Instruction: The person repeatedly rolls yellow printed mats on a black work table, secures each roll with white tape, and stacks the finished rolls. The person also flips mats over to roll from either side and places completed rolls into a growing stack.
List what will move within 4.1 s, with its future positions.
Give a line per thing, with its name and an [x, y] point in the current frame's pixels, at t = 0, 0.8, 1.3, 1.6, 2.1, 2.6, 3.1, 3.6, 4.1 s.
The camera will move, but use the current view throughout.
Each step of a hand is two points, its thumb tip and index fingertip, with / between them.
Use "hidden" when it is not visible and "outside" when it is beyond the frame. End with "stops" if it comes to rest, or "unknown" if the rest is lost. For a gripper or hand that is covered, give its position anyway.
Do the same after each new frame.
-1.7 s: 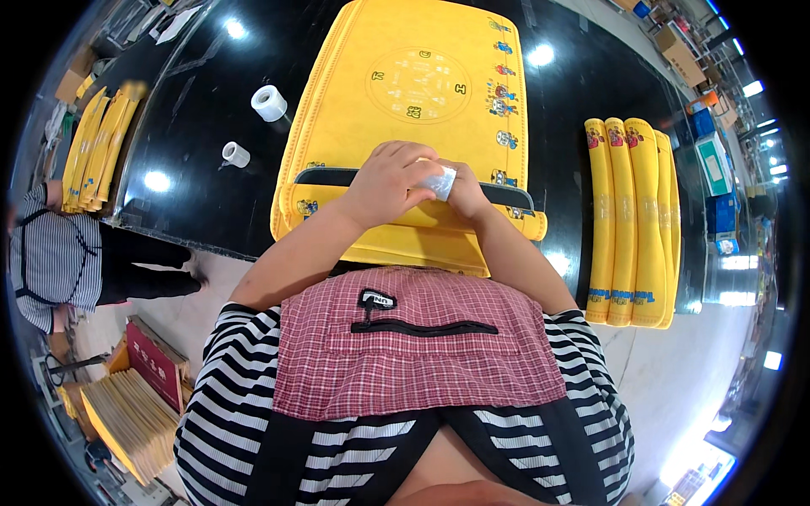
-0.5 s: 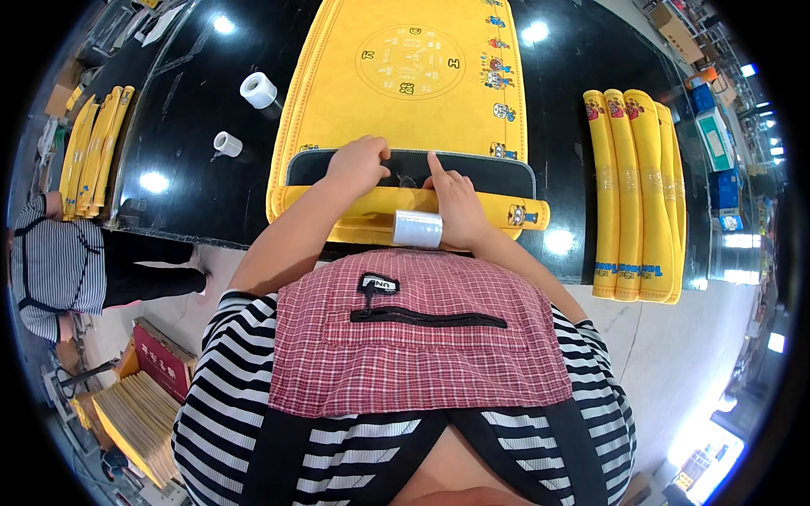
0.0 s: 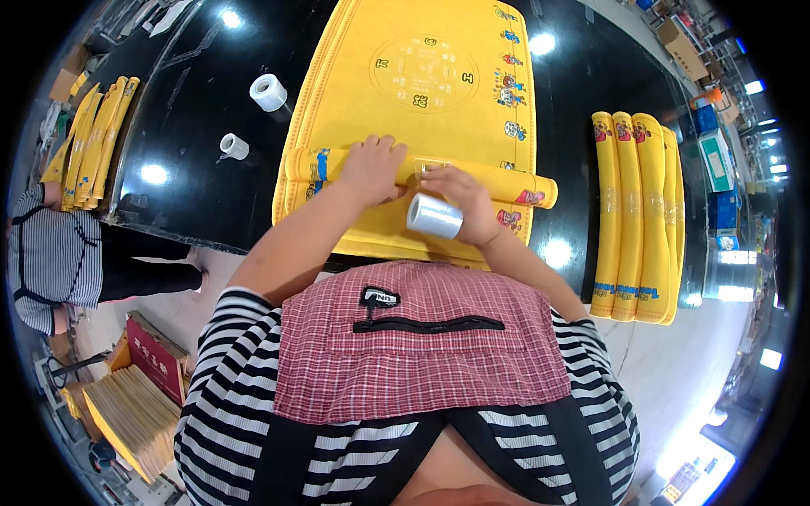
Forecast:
yellow printed mat: [418, 175] [426, 116] [424, 165] [421, 131] [425, 82] [429, 85] [575, 155] [673, 212] [678, 217]
roll of clear-white tape: [434, 216] [439, 94] [433, 229] [437, 145] [440, 59] [453, 172] [590, 156] [669, 224] [579, 238]
left hand: [399, 189]/[402, 150] [408, 135]/[416, 105] [407, 175]/[404, 150] [404, 122]/[398, 110] [414, 108]/[413, 73] [426, 112]/[412, 86] [473, 205]/[487, 151] [295, 209]/[283, 188] [303, 207]/[287, 187]
right hand: [429, 214]/[424, 180] [436, 106]/[431, 97] [431, 222]/[423, 191] [430, 146]/[425, 127] [435, 72]/[429, 62] [442, 184]/[434, 168] [579, 142]/[567, 129] [669, 221]/[670, 213] [592, 232]/[586, 227]

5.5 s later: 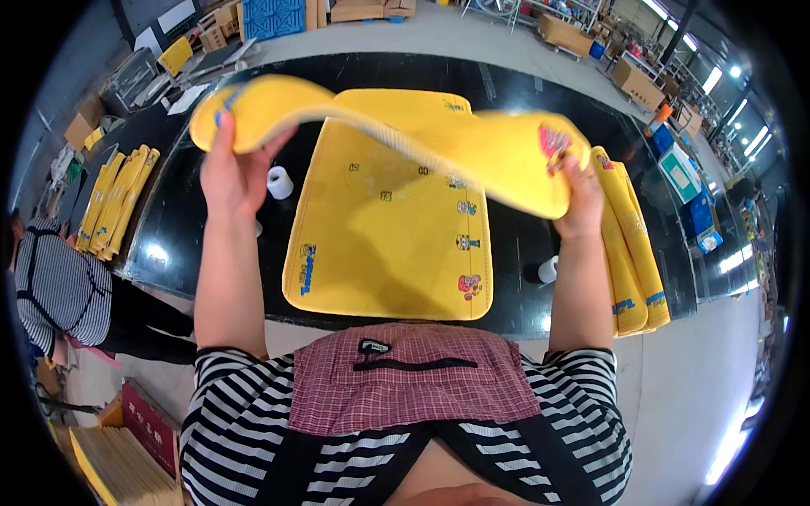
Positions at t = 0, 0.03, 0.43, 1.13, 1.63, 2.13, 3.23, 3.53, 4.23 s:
yellow printed mat: [405, 133] [402, 103] [416, 125] [399, 187] [397, 185] [395, 192] [391, 211] [392, 215] [390, 218]
left hand: [220, 112]/[245, 92] [205, 96]/[233, 71] outside [312, 254]/[299, 236] [310, 255]/[302, 251] [297, 271]/[287, 273] [366, 284]/[369, 264] [364, 290]/[370, 275] [364, 291]/[370, 282]
right hand: [567, 156]/[555, 132] [582, 142]/[570, 115] [647, 31]/outside [484, 259]/[499, 240] [491, 266]/[504, 251] [482, 285]/[488, 263] [426, 282]/[423, 265] [425, 293]/[418, 278] [423, 292]/[417, 286]

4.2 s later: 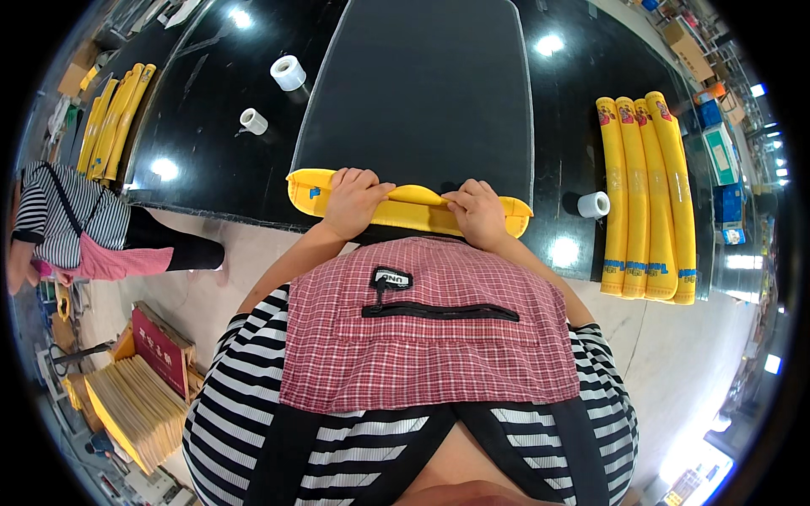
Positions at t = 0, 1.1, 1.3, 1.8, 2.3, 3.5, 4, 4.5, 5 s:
yellow printed mat: [418, 116] [416, 120] [417, 121] [417, 120] [415, 115] [408, 99] [415, 92] [412, 108] [417, 79]
left hand: [383, 197]/[391, 186] [376, 189]/[378, 185] [348, 185]/[358, 180] [355, 184]/[353, 180] [356, 180]/[345, 180] [349, 183]/[350, 177] [354, 158]/[356, 155] [377, 187]/[365, 150] [393, 99]/[373, 80]
right hand: [452, 204]/[445, 196] [456, 200]/[463, 197] [479, 212]/[465, 193] [481, 209]/[465, 193] [481, 193]/[479, 187] [505, 203]/[508, 200] [506, 186]/[503, 177] [476, 214]/[482, 178] [483, 136]/[487, 116]

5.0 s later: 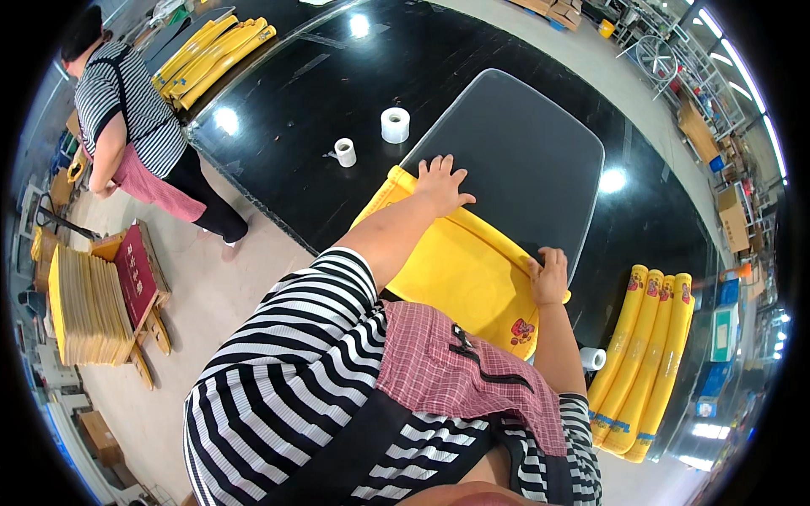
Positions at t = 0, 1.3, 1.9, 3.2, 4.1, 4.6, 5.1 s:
yellow printed mat: [500, 190] [486, 231] [489, 212] stops
left hand: [473, 198]/[464, 170] [431, 299]/[449, 267] [460, 261]/[454, 235] [456, 267]/[449, 245] [450, 274]/[445, 251] [454, 270]/[451, 246] [455, 265]/[448, 241]
right hand: [529, 264]/[541, 248] [509, 328]/[519, 319] [523, 304]/[527, 300] [525, 297]/[527, 301] [522, 302]/[526, 303] [523, 298]/[531, 301] [518, 304]/[524, 303]

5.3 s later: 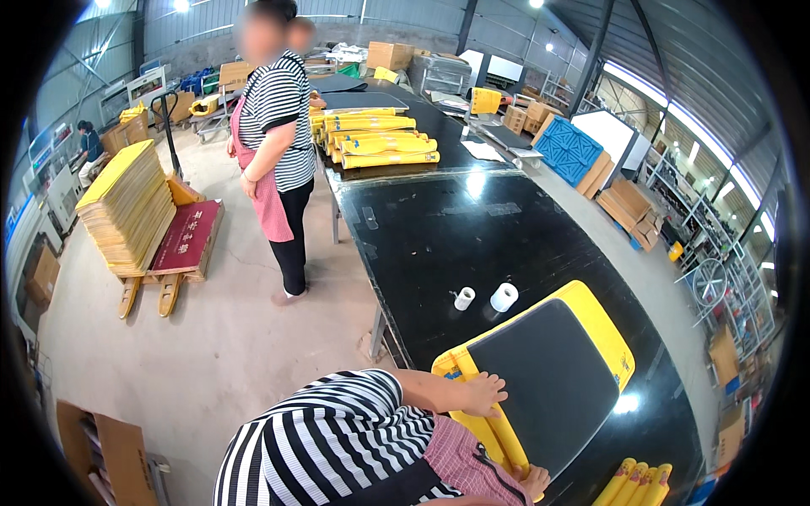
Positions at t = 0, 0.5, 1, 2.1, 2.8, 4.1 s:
left hand: [498, 415]/[500, 397] [507, 408]/[504, 390] [510, 408]/[508, 390] [516, 405]/[513, 386] stops

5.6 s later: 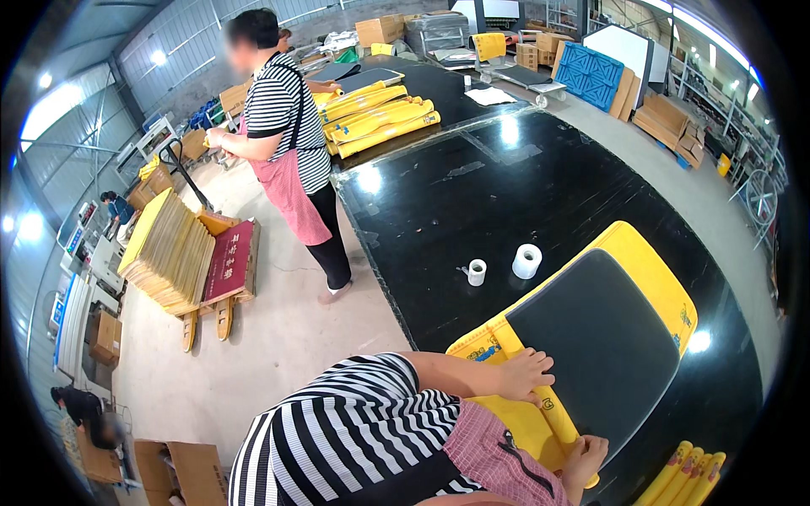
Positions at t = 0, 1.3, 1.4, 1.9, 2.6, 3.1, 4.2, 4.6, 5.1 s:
yellow printed mat: [576, 369] [582, 364] [582, 365] [561, 383] [558, 388] [552, 388] [566, 379] [567, 374] [569, 372]
left hand: [537, 406]/[546, 384] [555, 396]/[559, 368] [555, 396]/[560, 368] [518, 423]/[525, 397] [499, 357]/[494, 344] [487, 356]/[481, 331] [531, 341]/[535, 329] [536, 339]/[532, 332] [539, 338]/[532, 332]
right hand: [584, 441]/[585, 443] [580, 431]/[601, 421] [580, 431]/[601, 421] [539, 464]/[561, 456] [571, 489]/[585, 482] [564, 492]/[579, 485] [576, 443]/[587, 436] [561, 437]/[572, 426] [554, 436]/[574, 424]

